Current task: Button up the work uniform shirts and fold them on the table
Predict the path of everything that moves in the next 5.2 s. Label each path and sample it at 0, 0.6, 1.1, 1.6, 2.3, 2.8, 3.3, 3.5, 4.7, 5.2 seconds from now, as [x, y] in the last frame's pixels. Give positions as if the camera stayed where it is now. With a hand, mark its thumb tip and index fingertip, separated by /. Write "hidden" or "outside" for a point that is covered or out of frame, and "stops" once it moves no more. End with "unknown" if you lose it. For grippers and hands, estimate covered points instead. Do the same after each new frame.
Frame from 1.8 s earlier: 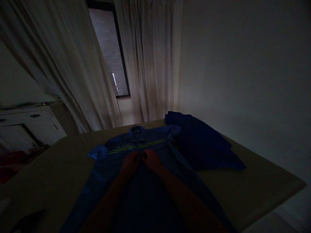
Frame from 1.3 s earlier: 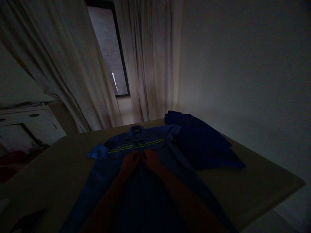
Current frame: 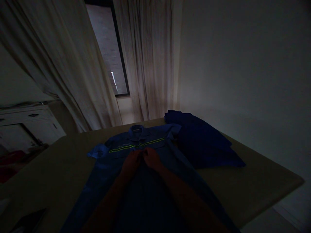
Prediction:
left hand: [139, 157]/[143, 153] [140, 155]/[143, 150] [141, 160]/[142, 161] [141, 168]/[144, 170] [140, 171]/[143, 171] [139, 170]/[142, 173] [140, 171]/[142, 171] [142, 168]/[143, 167] [140, 171]/[144, 167] [139, 170]/[141, 169]
right hand: [143, 153]/[143, 154] [144, 148]/[142, 148] [149, 166]/[149, 167] [145, 167]/[145, 167] [143, 168]/[145, 168] [144, 164]/[145, 170] [144, 171]/[143, 169] [143, 171]/[143, 169] [143, 168]/[143, 167] [140, 169]/[141, 168]

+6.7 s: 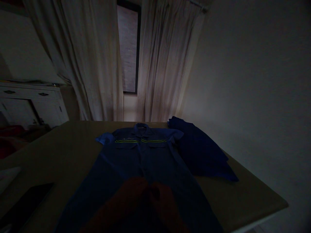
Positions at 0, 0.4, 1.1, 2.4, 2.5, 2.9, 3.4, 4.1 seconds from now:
right hand: [149, 192]/[147, 193] [151, 192]/[148, 190] [152, 194]/[149, 193] [155, 187]/[154, 188] [157, 188]/[154, 187] [153, 189]/[151, 192] [151, 190]/[149, 191] [152, 191]/[148, 192]

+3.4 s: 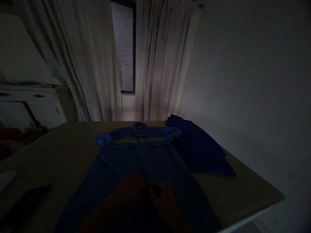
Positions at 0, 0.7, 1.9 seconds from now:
right hand: [149, 189]/[148, 190] [150, 189]/[147, 190] [150, 197]/[147, 195]

